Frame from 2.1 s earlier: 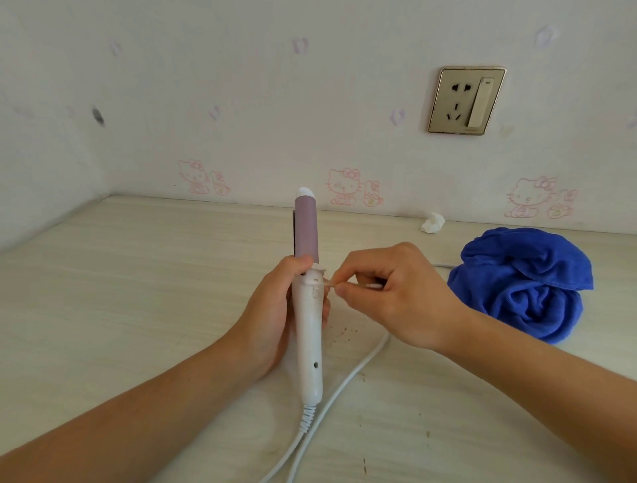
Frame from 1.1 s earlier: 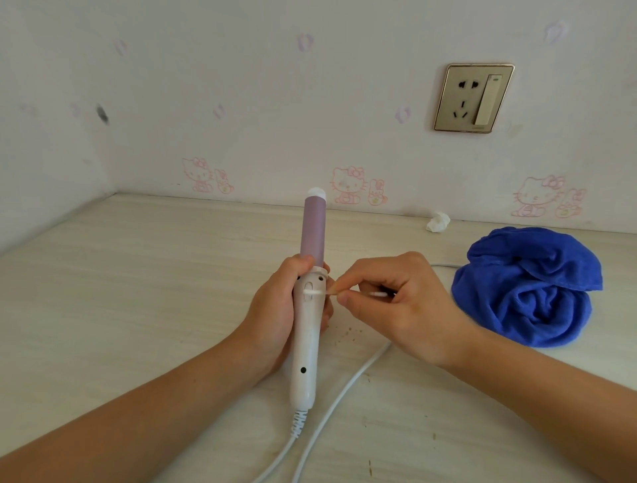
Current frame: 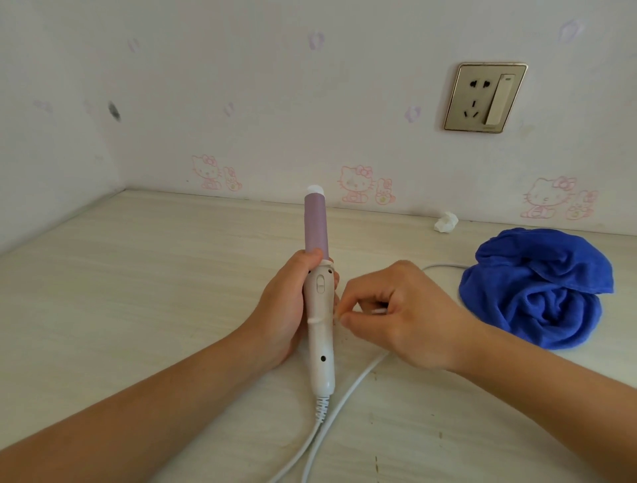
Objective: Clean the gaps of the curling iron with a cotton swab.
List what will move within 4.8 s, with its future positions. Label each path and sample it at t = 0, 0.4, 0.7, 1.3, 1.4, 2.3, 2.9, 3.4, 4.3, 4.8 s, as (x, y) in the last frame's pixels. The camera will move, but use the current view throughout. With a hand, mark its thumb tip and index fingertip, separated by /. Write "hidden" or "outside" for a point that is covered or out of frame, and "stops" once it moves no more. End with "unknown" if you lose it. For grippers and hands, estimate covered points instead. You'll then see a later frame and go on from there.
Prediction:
cotton swab: (332, 318) (343, 288) (337, 313) (350, 273) (345, 280) (338, 288) (335, 305) (328, 350) (346, 284) (337, 309)
left hand: (324, 253)/(334, 269) (338, 250)/(338, 272) (341, 248)/(340, 274) (323, 262)/(343, 271) (321, 262)/(340, 271) (337, 258)/(341, 272) (318, 241)/(342, 261) (314, 241)/(339, 260) (331, 257)/(353, 275) (330, 252)/(350, 261)
right hand: (344, 313)/(341, 324) (351, 294)/(350, 308) (349, 303)/(349, 318) (359, 272)/(357, 284) (354, 277)/(351, 288) (349, 286)/(344, 296) (345, 302)/(342, 313) (338, 344)/(338, 355) (356, 283)/(354, 295) (345, 306)/(343, 320)

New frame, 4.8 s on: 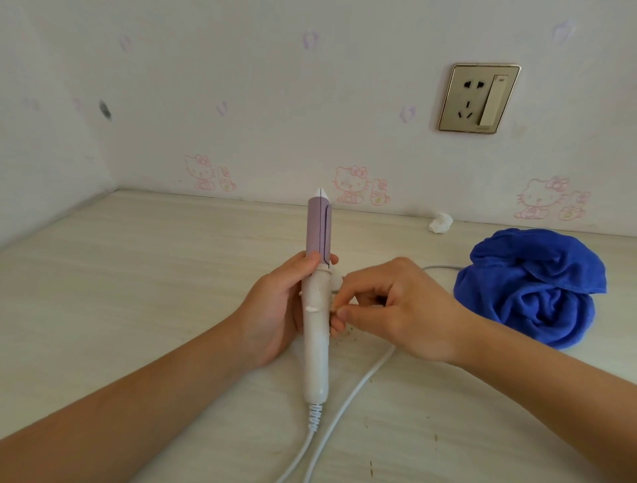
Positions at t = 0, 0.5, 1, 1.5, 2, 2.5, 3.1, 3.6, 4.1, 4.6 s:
white and purple curling iron: (317, 293) (321, 299) (322, 300) (320, 300) (322, 301) (321, 301) (331, 306) (323, 300) (325, 296) (330, 296)
cotton swab: (331, 311) (341, 293) (350, 279) (349, 282) (352, 271) (356, 282) (353, 279) (340, 301) (333, 352) (337, 372)
left hand: (325, 253)/(345, 262) (324, 262)/(345, 269) (322, 262)/(344, 269) (320, 262)/(343, 270) (320, 262)/(346, 270) (319, 263)/(347, 271) (322, 273)/(354, 275) (316, 270)/(345, 269) (324, 265)/(339, 273) (332, 266)/(341, 275)
right hand: (340, 308)/(337, 321) (350, 288)/(349, 301) (359, 280)/(360, 292) (357, 281)/(359, 293) (364, 274)/(361, 285) (363, 280)/(365, 291) (367, 275)/(365, 289) (351, 296)/(352, 312) (346, 343)/(348, 359) (351, 362)/(353, 378)

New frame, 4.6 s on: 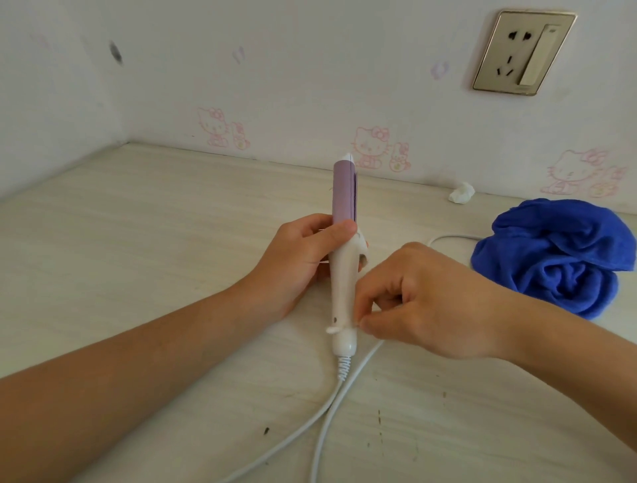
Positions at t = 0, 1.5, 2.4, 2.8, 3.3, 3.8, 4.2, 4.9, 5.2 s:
white and purple curling iron: (344, 256) (331, 251) (338, 246) (339, 249) (336, 261) (331, 261) (336, 265) (327, 257) (328, 259)
cotton swab: (350, 327) (345, 331) (364, 249) (352, 259) (348, 271) (350, 267) (359, 263) (341, 292) (344, 274)
left hand: (349, 225)/(357, 236) (326, 223)/(350, 226) (330, 221)/(359, 213) (330, 228)/(357, 213) (359, 232)/(360, 238) (345, 232)/(358, 230) (351, 235)/(356, 238) (337, 229)/(349, 234) (341, 231)/(353, 233)
right hand: (364, 318)/(366, 333) (356, 320)/(360, 332) (370, 255)/(367, 268) (364, 260)/(365, 273) (359, 268)/(360, 281) (357, 270)/(357, 285) (368, 263)/(370, 279) (353, 285)/(347, 295) (354, 275)/(345, 286)

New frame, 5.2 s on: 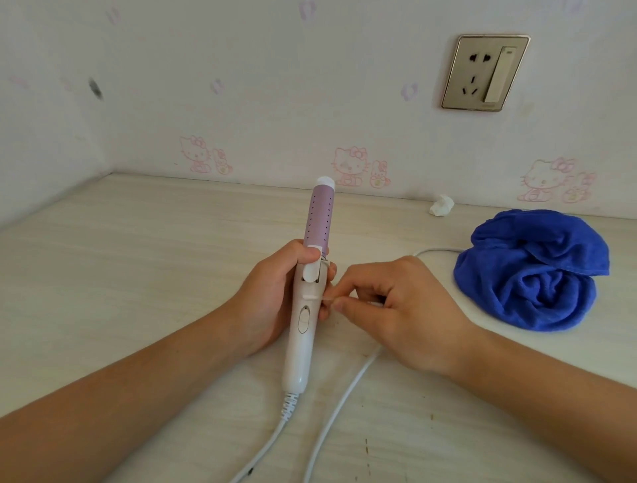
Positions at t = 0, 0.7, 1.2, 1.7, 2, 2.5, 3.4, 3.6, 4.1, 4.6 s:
white and purple curling iron: (310, 284) (322, 289) (319, 289) (321, 290) (321, 288) (323, 287) (320, 284) (323, 288) (319, 289) (322, 283)
cotton swab: (325, 299) (373, 224) (356, 251) (368, 234) (356, 249) (382, 213) (347, 262) (380, 221) (353, 255) (371, 227)
left hand: (320, 255)/(333, 256) (347, 283)/(357, 258) (343, 283)/(356, 262) (345, 284)/(356, 263) (339, 260)/(356, 259) (350, 271)/(353, 273) (347, 293)/(355, 262) (349, 293)/(354, 263) (343, 297)/(349, 264) (326, 244)/(352, 258)
right hand: (336, 299)/(326, 310) (385, 231)/(383, 243) (367, 256)/(363, 268) (380, 237)/(379, 250) (368, 250)/(365, 262) (396, 218)/(389, 229) (356, 265)/(350, 279) (389, 225)/(386, 237) (364, 256)/(360, 270) (380, 226)/(379, 240)

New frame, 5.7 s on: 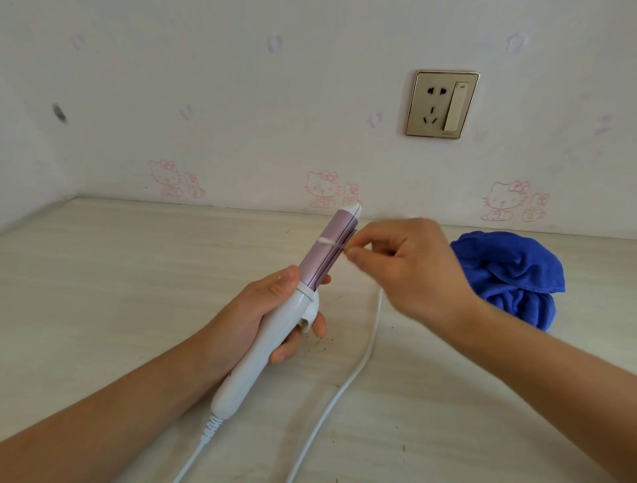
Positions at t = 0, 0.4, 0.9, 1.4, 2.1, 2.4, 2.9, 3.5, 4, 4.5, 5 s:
cotton swab: (339, 246) (351, 228) (337, 245) (316, 278) (325, 273) (360, 231) (320, 277) (359, 226) (342, 254) (323, 269) (357, 232)
left hand: (295, 265)/(332, 282) (299, 269)/(322, 287) (304, 270)/(328, 295) (300, 258)/(325, 280) (297, 273)/(315, 291) (308, 280)/(325, 282) (314, 294)/(320, 270) (306, 291)/(320, 264) (314, 300)/(320, 258) (288, 258)/(321, 279) (289, 256)/(325, 260)
right hand: (351, 246)/(347, 256) (361, 232)/(358, 244) (349, 250)/(342, 259) (331, 279)/(319, 287) (338, 276)/(327, 283) (372, 233)/(369, 241) (334, 281)/(329, 294) (373, 228)/(372, 233) (353, 257)/(349, 264) (339, 268)/(323, 263) (369, 235)/(362, 223)

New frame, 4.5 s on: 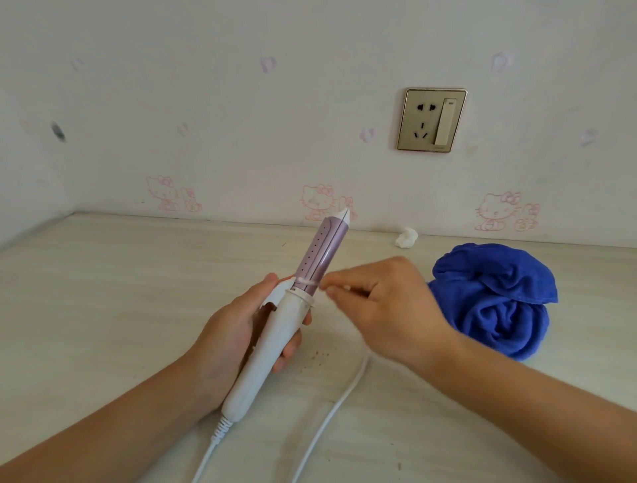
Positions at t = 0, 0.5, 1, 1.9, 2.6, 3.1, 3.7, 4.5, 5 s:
white and purple curling iron: (290, 313) (291, 313) (296, 314) (294, 318) (293, 319) (302, 326) (291, 351) (288, 352) (294, 355)
cotton swab: (317, 285) (350, 247) (347, 246) (323, 283) (318, 294) (374, 259) (511, 429) (510, 430) (494, 415)
left hand: (282, 275)/(316, 294) (283, 272)/(319, 275) (299, 289)/(323, 274) (324, 318)/(320, 280) (315, 318)/(317, 279) (314, 328)/(332, 288) (305, 366)/(313, 325) (312, 379)/(320, 329) (318, 381)/(319, 345)
right hand: (333, 283)/(317, 278) (362, 250)/(355, 238) (358, 251)/(348, 259) (335, 283)/(330, 292) (331, 296)/(327, 312) (390, 267)/(393, 288) (525, 428)/(483, 390) (521, 426)/(495, 386) (521, 405)/(524, 419)

